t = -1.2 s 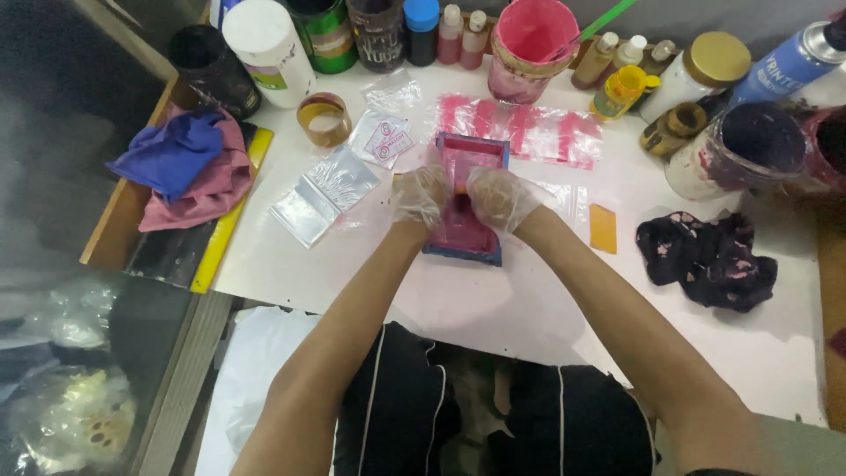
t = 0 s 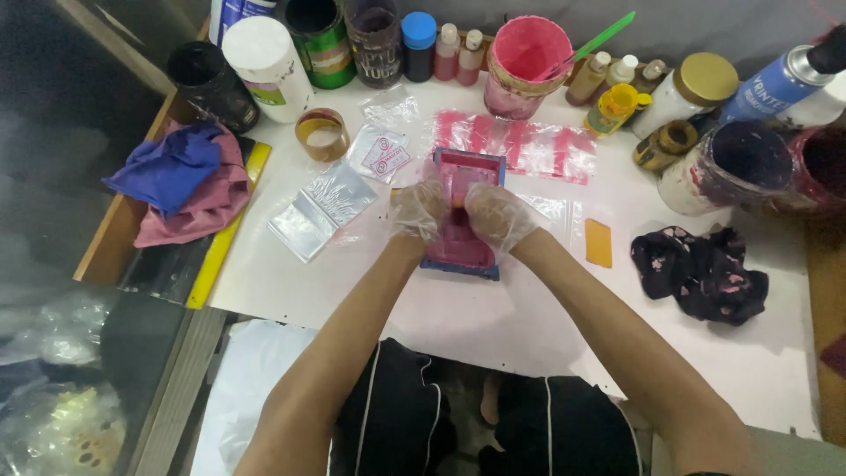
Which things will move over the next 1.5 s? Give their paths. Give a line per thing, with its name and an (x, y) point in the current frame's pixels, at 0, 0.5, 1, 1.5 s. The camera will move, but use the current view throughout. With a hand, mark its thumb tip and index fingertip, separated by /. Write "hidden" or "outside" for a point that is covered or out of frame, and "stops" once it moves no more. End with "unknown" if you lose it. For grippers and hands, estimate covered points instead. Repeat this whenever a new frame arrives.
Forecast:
small orange squeegee: (460, 202) (461, 245) (482, 156) (465, 157)
left hand: (442, 191)/(429, 181) (446, 193)/(438, 201) (445, 192)/(433, 182) (439, 194)/(430, 166)
right hand: (457, 207)/(468, 207) (469, 230)/(478, 223) (480, 168)/(487, 155) (473, 151)/(480, 131)

